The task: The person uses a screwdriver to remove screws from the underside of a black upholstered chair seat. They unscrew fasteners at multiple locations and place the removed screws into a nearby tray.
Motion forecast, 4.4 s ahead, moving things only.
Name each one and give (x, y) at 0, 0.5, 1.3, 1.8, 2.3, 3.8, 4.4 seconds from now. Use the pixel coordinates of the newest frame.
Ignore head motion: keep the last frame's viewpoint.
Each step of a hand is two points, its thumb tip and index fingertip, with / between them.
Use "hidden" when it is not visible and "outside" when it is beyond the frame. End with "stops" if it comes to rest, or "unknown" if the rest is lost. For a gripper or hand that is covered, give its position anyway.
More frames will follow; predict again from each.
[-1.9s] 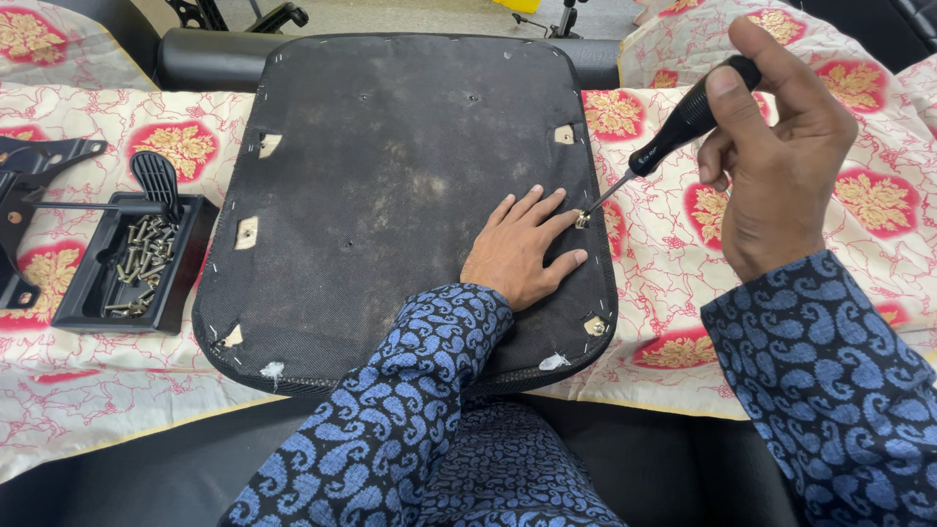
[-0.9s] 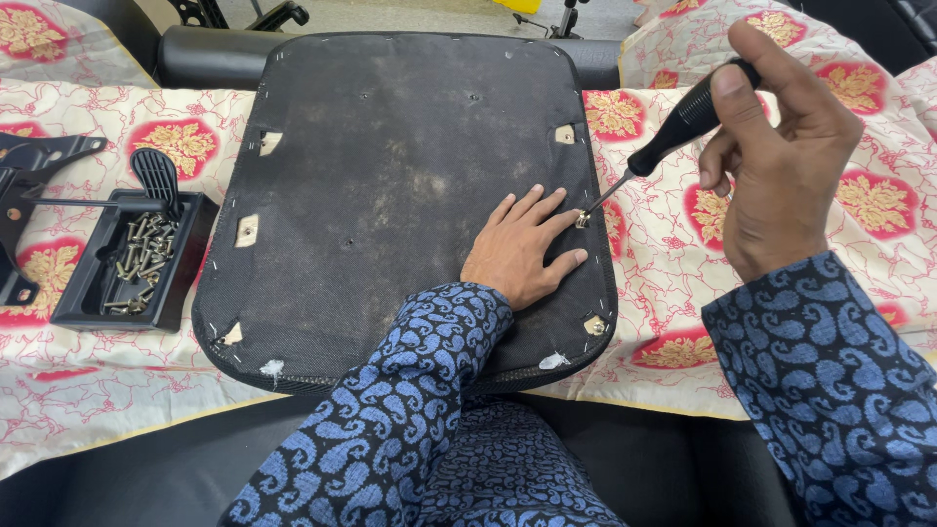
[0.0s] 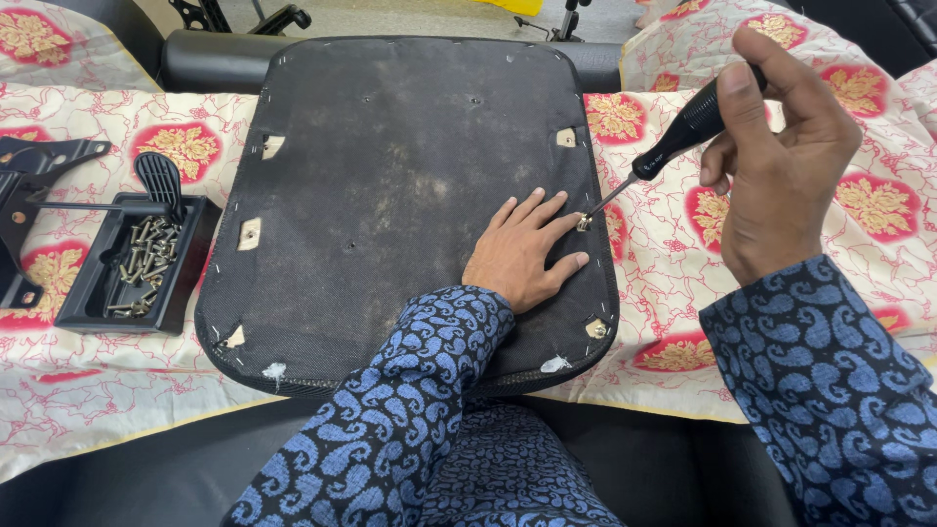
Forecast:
large black-handled screwdriver: (666, 145) (666, 145) (664, 147) (672, 148) (733, 137) (754, 227) (754, 227)
right hand: (735, 72)/(735, 44) (730, 76)/(733, 58) (738, 87)/(725, 64) (713, 97)/(733, 66) (795, 108)/(832, 98) (591, 231)/(591, 205) (588, 224)/(593, 211)

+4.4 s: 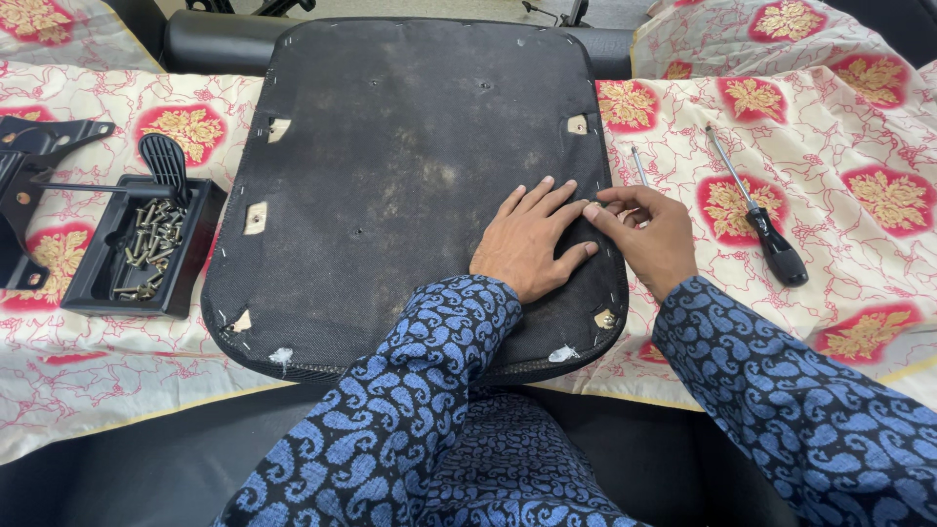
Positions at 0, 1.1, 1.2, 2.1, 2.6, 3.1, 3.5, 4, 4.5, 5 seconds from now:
right hand: (597, 215)/(601, 201) (591, 211)/(587, 168) (590, 211)/(587, 168) (593, 217)/(596, 173) (595, 213)/(596, 170) (594, 212)/(589, 173) (597, 211)/(587, 172) (597, 210)/(586, 166) (598, 212)/(588, 158) (599, 211)/(586, 157)

